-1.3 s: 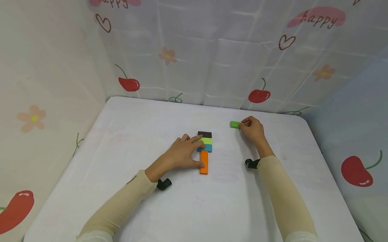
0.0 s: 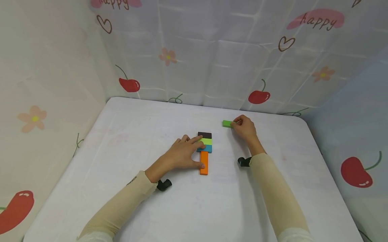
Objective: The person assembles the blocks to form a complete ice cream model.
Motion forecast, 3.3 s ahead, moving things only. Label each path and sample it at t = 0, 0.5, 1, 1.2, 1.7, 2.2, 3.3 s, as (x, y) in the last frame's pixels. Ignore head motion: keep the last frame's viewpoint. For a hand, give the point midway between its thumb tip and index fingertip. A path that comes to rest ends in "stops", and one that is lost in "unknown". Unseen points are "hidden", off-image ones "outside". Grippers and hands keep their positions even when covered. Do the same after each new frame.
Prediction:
green rectangular block: (229, 124) (221, 123) (216, 122) (212, 122) (207, 122) (205, 122) (204, 128)
right hand: (236, 122) (228, 121) (222, 120) (219, 120) (214, 120) (211, 120) (210, 126)

